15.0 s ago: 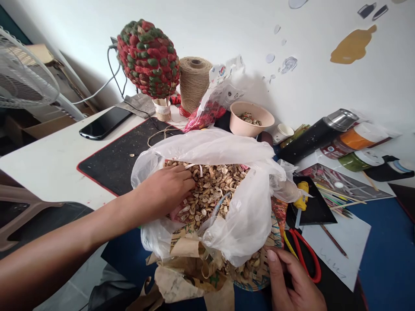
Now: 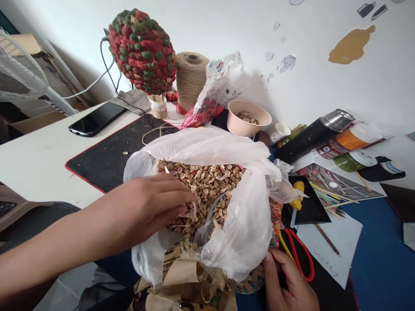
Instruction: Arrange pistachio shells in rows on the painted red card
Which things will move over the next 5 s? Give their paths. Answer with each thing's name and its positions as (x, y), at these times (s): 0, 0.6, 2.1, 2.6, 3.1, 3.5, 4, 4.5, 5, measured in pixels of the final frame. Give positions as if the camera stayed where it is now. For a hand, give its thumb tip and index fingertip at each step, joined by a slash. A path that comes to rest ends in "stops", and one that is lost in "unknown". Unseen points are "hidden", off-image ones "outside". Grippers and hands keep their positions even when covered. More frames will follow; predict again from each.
left hand: (183, 203)/(198, 202) (190, 221)/(209, 216) unknown

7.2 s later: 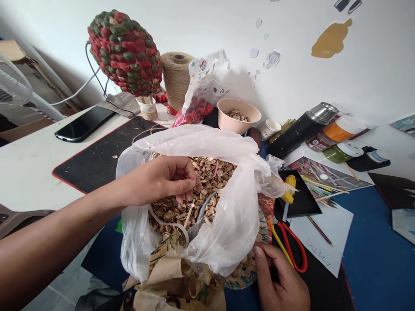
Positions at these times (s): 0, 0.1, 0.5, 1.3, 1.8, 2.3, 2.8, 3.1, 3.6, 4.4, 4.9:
left hand: (204, 190)/(190, 187) (206, 193)/(190, 187) (204, 194)/(195, 182) (239, 216)/(258, 212) (207, 177)/(219, 159) (180, 202)/(191, 206) (196, 156)/(201, 149) (192, 152)/(196, 152) (204, 181)/(218, 169) (184, 167)/(197, 164) (184, 154)/(187, 154)

